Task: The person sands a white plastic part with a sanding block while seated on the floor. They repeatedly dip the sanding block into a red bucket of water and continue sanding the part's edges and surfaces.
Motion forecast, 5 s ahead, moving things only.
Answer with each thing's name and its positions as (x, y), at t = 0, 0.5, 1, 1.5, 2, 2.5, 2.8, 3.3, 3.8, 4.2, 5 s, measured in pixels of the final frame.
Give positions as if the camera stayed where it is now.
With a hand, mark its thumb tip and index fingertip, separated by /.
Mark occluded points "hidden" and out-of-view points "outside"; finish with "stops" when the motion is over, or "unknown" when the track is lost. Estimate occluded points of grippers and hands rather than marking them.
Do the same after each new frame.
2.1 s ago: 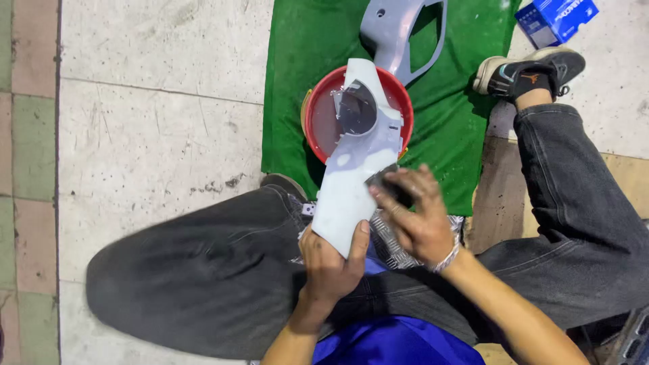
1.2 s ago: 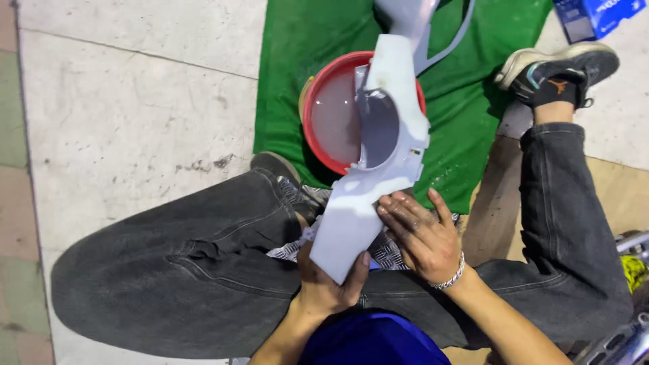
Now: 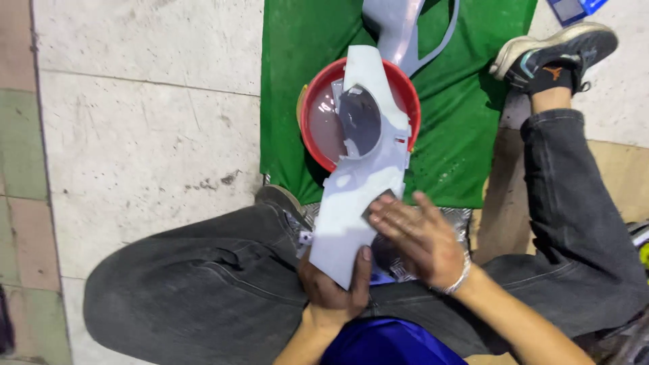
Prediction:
white plastic fairing panel: (367, 168) (365, 168) (362, 165) (359, 171) (353, 190) (356, 168) (364, 161) (368, 165) (369, 166) (370, 163) (377, 164)
dark sanding block: (382, 210) (393, 187) (386, 197) (382, 206) (379, 219) (375, 199) (377, 198) (373, 204) (383, 200) (387, 202) (383, 210)
left hand: (368, 250)/(352, 241) (374, 251)/(364, 245) (335, 280)/(262, 237) (336, 264)/(352, 233) (337, 196)/(349, 90) (316, 287)/(336, 159) (315, 286)/(337, 161) (314, 281)/(342, 158) (315, 286)/(350, 161) (321, 287)/(351, 155) (332, 292)/(362, 153)
right hand: (399, 240)/(372, 217) (382, 224)/(383, 196) (387, 227)/(377, 207) (374, 227)/(363, 209) (389, 251)/(361, 226) (372, 223)/(367, 204) (371, 223)/(366, 203) (374, 237)/(359, 206) (392, 225)/(374, 204) (381, 235)/(374, 207) (380, 245)/(373, 218)

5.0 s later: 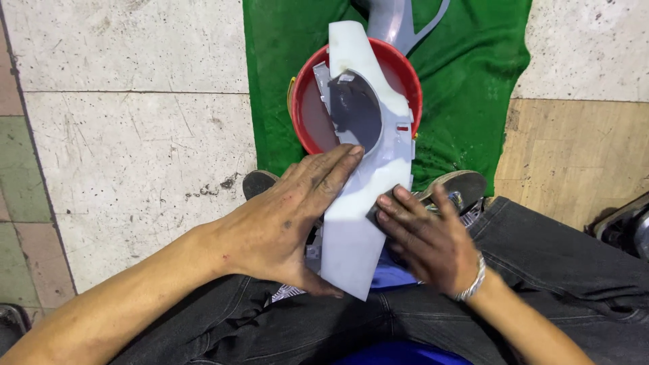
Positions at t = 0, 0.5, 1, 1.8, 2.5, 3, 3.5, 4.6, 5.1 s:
dark sanding block: (389, 207) (381, 216) (404, 167) (391, 165) (369, 198) (394, 167) (396, 171) (396, 171) (364, 211)
left hand: (339, 306)/(356, 152) (340, 302)/(356, 150) (347, 304)/(363, 147) (348, 305)/(361, 151) (346, 303)/(363, 155) (354, 301)/(368, 155) (358, 300)/(367, 154) (363, 297)/(370, 154) (366, 298)/(371, 156)
right hand: (389, 244)/(379, 216) (387, 258)/(370, 228) (404, 194)/(393, 167) (382, 205)/(373, 175) (373, 238)/(353, 210) (386, 202)/(376, 177) (394, 198)/(382, 173) (394, 200)/(380, 176) (363, 247)/(339, 218)

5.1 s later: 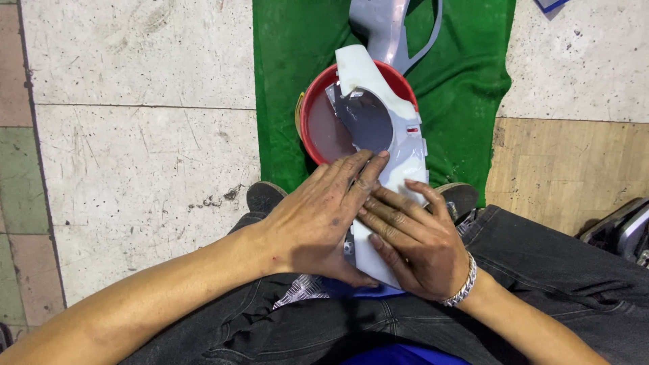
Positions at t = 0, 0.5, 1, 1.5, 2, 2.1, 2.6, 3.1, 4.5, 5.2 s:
dark sanding block: (377, 205) (380, 203) (394, 186) (396, 188) (378, 205) (377, 207) (395, 183) (379, 205) (412, 186) (412, 186)
right hand: (376, 237)/(354, 211) (379, 231)/(361, 212) (395, 226)/(374, 202) (395, 218)/(377, 200) (385, 239)/(361, 213) (390, 233)/(363, 217) (400, 202)/(395, 174) (371, 227)/(370, 201) (442, 268)/(382, 246) (484, 309)/(458, 234)

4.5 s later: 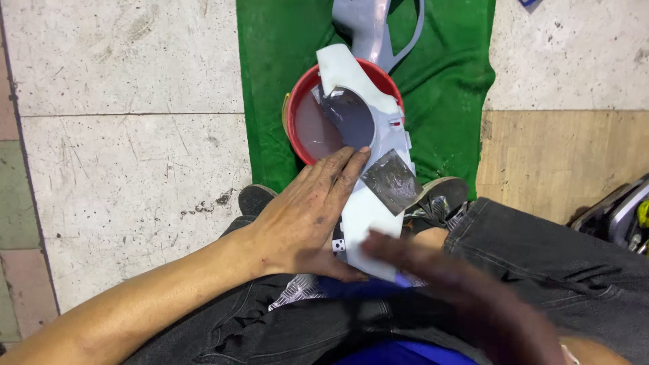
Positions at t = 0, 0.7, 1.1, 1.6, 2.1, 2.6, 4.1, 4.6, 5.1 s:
white plastic fairing panel: (373, 162) (374, 163) (373, 164) (373, 163) (374, 163) (372, 163) (375, 163) (374, 163) (356, 163)
dark sanding block: (391, 181) (391, 181) (388, 181) (381, 185) (396, 166) (389, 168) (382, 184) (390, 165) (389, 162)
left hand: (363, 287)/(365, 150) (362, 286)/(361, 153) (365, 285)/(365, 152) (367, 284)/(367, 150) (368, 285)/(368, 149) (367, 284)/(368, 149) (369, 283)/(370, 150) (370, 283)/(369, 148) (320, 285)/(349, 150)
right hand: (419, 259)/(362, 241) (463, 297)/(436, 226) (403, 222)/(380, 186) (382, 215)/(365, 190) (406, 244)/(383, 174) (387, 200)/(374, 178) (382, 221)/(365, 197) (393, 204)/(375, 179) (387, 199)/(371, 173)

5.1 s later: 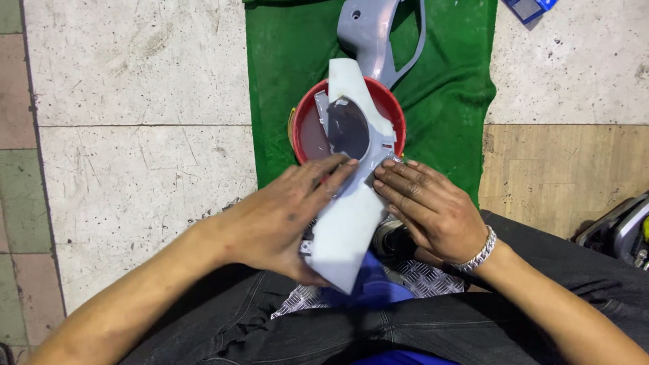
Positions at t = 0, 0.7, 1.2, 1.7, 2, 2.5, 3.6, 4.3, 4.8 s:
dark sanding block: (390, 174) (385, 174) (385, 170) (385, 163) (385, 164) (381, 167) (369, 189) (375, 182) (385, 153)
left hand: (322, 292)/(352, 162) (335, 306)/(366, 172) (330, 300)/(364, 173) (349, 249)/(336, 153) (342, 174)/(344, 168) stops
right hand: (389, 209)/(373, 184) (382, 209)/(368, 182) (389, 198)/(369, 176) (387, 191)/(370, 165) (381, 188)/(367, 167) (379, 199)/(366, 175) (370, 219)/(355, 197) (379, 213)/(362, 193) (389, 178)/(376, 154)

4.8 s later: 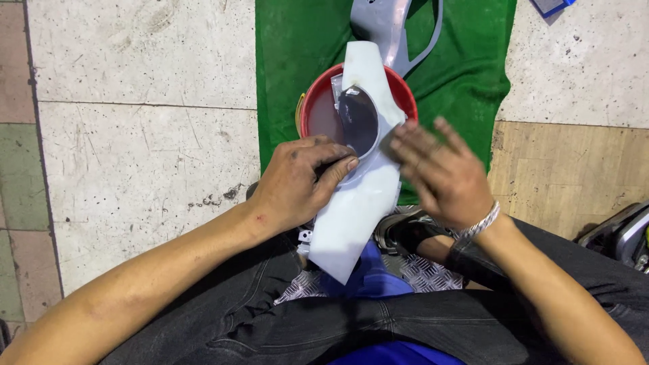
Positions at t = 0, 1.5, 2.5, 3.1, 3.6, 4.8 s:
dark sanding block: (399, 143) (369, 185) (376, 174) (388, 155) (375, 176) (382, 166)
right hand: (401, 170)/(389, 144) (363, 216)/(352, 192) (367, 208)/(357, 183) (382, 184)/(371, 159) (374, 203)/(359, 181) (375, 196)/(367, 174)

